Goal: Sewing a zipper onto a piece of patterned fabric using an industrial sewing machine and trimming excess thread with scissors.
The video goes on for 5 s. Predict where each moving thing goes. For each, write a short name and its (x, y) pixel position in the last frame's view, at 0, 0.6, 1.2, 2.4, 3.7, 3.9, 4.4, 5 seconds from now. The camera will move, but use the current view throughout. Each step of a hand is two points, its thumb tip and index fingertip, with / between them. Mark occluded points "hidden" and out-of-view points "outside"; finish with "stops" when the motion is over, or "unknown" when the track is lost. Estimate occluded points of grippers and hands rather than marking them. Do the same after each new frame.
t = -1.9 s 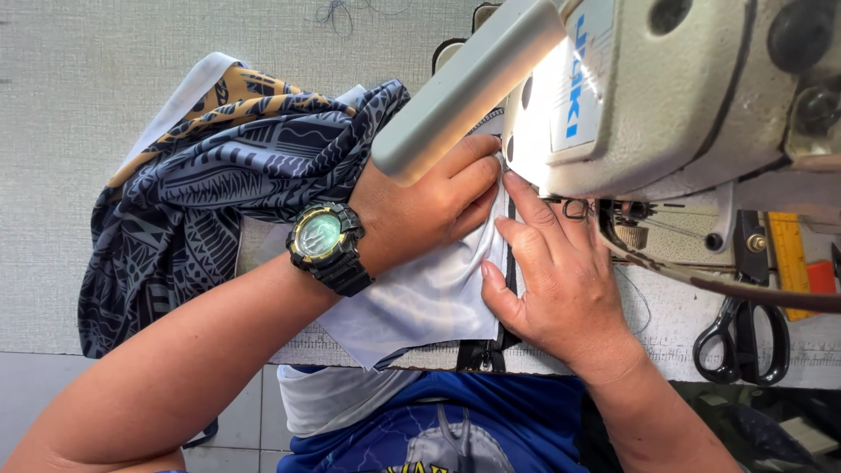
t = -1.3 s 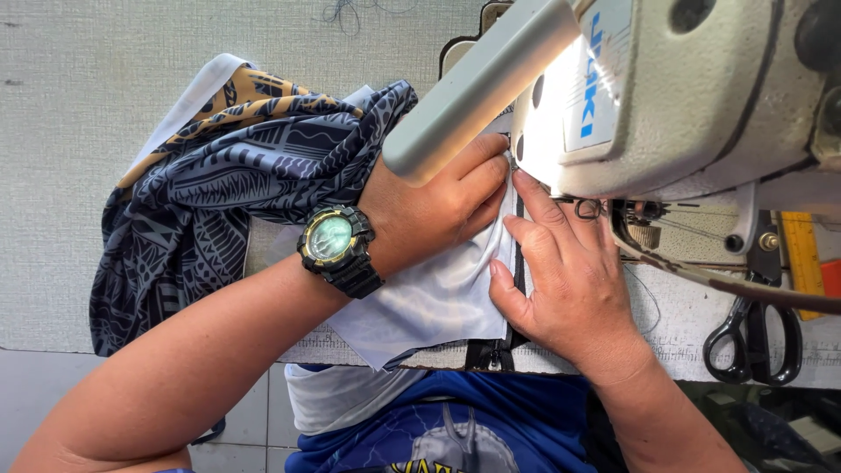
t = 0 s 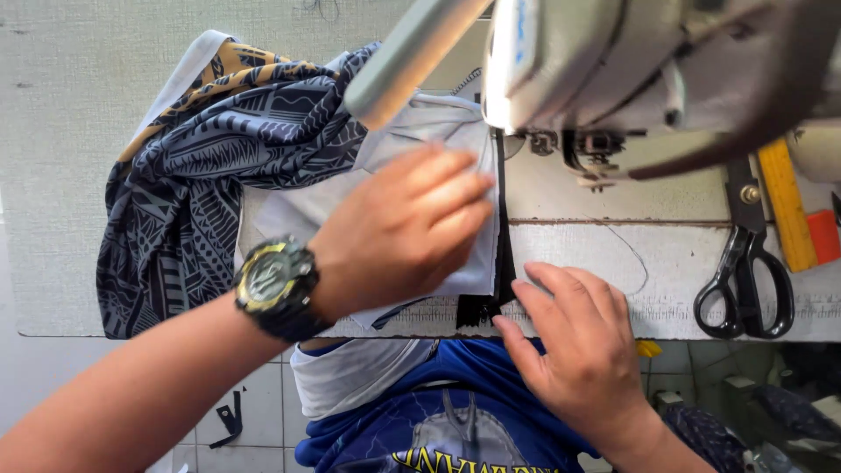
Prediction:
patterned garment with black zipper: (296, 184) (326, 199) (328, 192) (292, 183) (301, 155) (297, 156) (285, 154) (271, 146)
left hand: (483, 228)/(487, 208) (477, 303)/(487, 246) (488, 274)/(493, 256) (486, 191)/(474, 167) (491, 215)/(485, 212) (492, 224)/(489, 214) (486, 245)/(483, 241) (470, 195)/(472, 190)
right hand: (500, 316)/(516, 287) (504, 323)/(505, 331) (526, 288)/(513, 268) (495, 283)/(500, 271) (502, 264)/(506, 253) (500, 266)/(505, 258) (497, 278)/(498, 261) (494, 231)/(500, 214)

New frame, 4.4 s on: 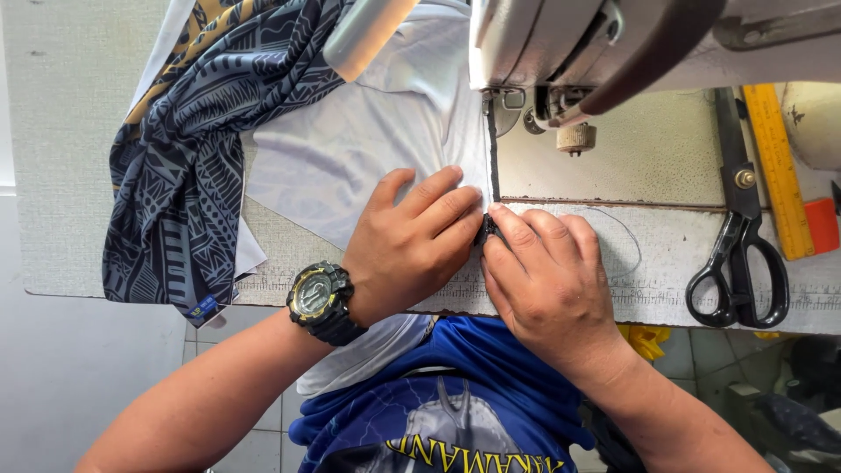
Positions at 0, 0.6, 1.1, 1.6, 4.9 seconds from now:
patterned garment with black zipper: (282, 125) (271, 117) (276, 118) (270, 117) (133, 144)
left hand: (476, 223)/(474, 219) (463, 174)/(466, 169) (463, 184)/(470, 169) (457, 166)/(461, 153) (336, 135)/(295, 45)
right hand: (487, 257)/(489, 241) (486, 210)/(492, 193) (485, 208)/(488, 191) (481, 190)/(483, 168) (793, 247)/(796, 227)

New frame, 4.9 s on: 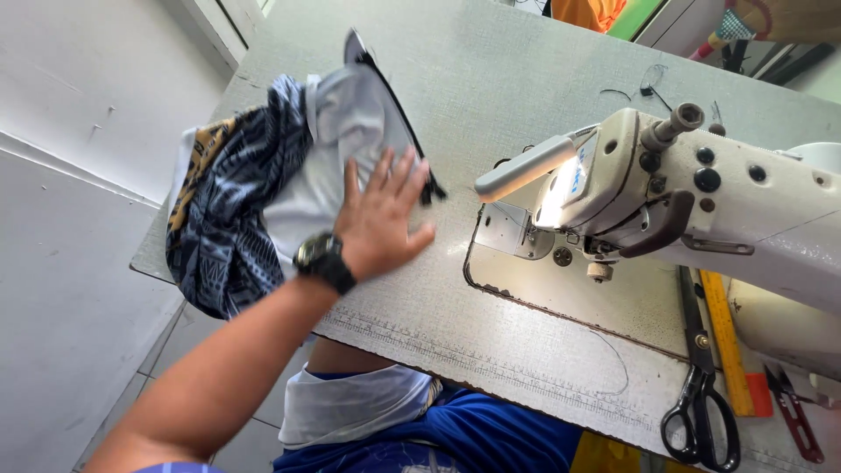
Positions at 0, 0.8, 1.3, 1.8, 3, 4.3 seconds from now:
patterned garment with black zipper: (296, 191) (280, 228) (275, 236) (357, 307) (383, 292) (383, 321)
large black tailor scissors: (700, 368) (668, 400) (484, 356) (499, 381) (500, 362) (641, 365)
left hand: (432, 227)/(426, 165) (395, 271)/(400, 241) (395, 284)/(401, 251) (431, 278)/(448, 246) (473, 224)/(466, 230) (437, 276)/(431, 266)
right hand: (748, 405)/(750, 391) outside/(682, 418) (479, 435)/(495, 368) (499, 468)/(507, 401) (513, 461)/(517, 387) (622, 440)/(634, 399)

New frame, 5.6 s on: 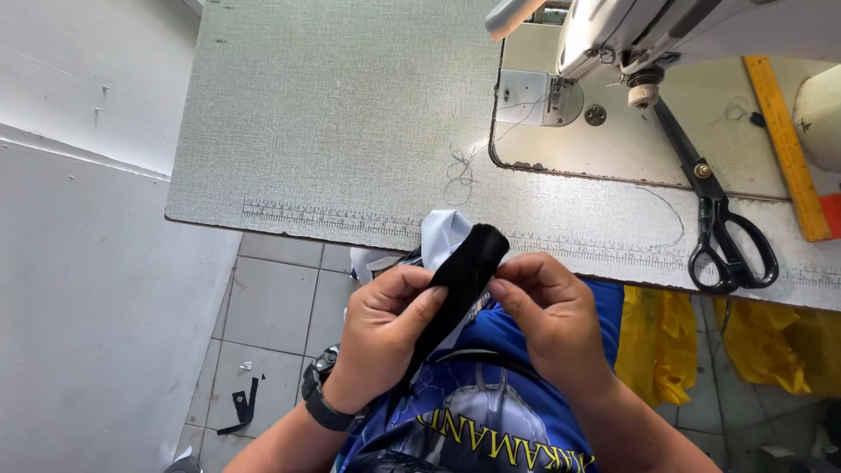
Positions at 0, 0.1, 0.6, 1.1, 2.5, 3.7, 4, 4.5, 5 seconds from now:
patterned garment with black zipper: (447, 276) (452, 276) (458, 274) (451, 279) (459, 275) (466, 284) (471, 278) (480, 283) (463, 283)
small red thread snips: hidden hidden hidden hidden hidden hidden hidden outside (751, 250)
left hand: (444, 291)/(447, 290) (443, 291)/(444, 291) (481, 288)/(477, 284) (471, 274)/(470, 287) (477, 280)/(480, 271) (473, 279)/(474, 271) (472, 284)/(475, 274) (460, 281)/(464, 280) (466, 273)/(471, 273)
right hand: (495, 286)/(505, 266) (499, 284)/(508, 246) (487, 268)/(494, 277) (497, 271)/(500, 263) (496, 276)/(495, 266) (507, 305)/(500, 273) (518, 290)/(510, 278) (830, 195)/(832, 186) (795, 260)/(778, 241)

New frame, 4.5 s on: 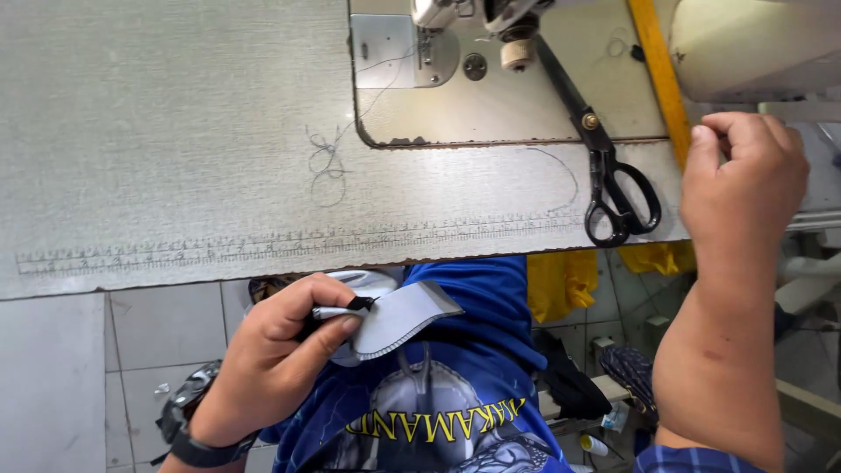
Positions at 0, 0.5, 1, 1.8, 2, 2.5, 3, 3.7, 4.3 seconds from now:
patterned garment with black zipper: (374, 315) (349, 333) (356, 356) (351, 364) (353, 361) (363, 323) (371, 324) (369, 326) (363, 325)
small red thread snips: (723, 145) (681, 218) (433, 308) (426, 316) (429, 314) (470, 346) (461, 324) (446, 318) (428, 331)
left hand: (349, 320)/(354, 316) (349, 322)/(358, 314) (364, 344)/(375, 334) (362, 351)/(373, 341) (362, 350)/(373, 339) (365, 317)/(365, 304) (364, 319)/(364, 308) stops
right hand: (706, 135)/(707, 125) (684, 218)/(667, 197) (411, 310)/(396, 323) (402, 332)/(392, 333) (411, 331)/(394, 325) (417, 318)/(406, 317) (406, 323)/(401, 336) (401, 325)/(390, 332) (381, 326)/(399, 365)

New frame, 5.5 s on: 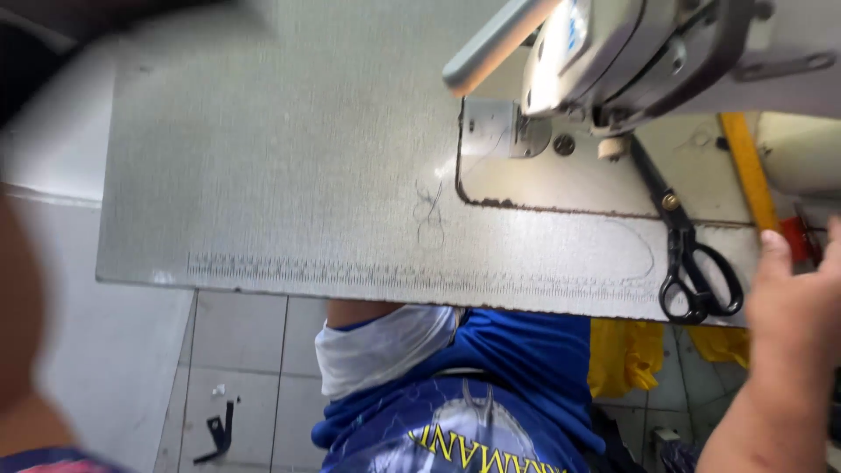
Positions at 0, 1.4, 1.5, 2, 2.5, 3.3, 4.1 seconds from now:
patterned garment with black zipper: hidden (322, 114) (324, 115) (346, 116) (342, 120) (336, 105) (339, 98)

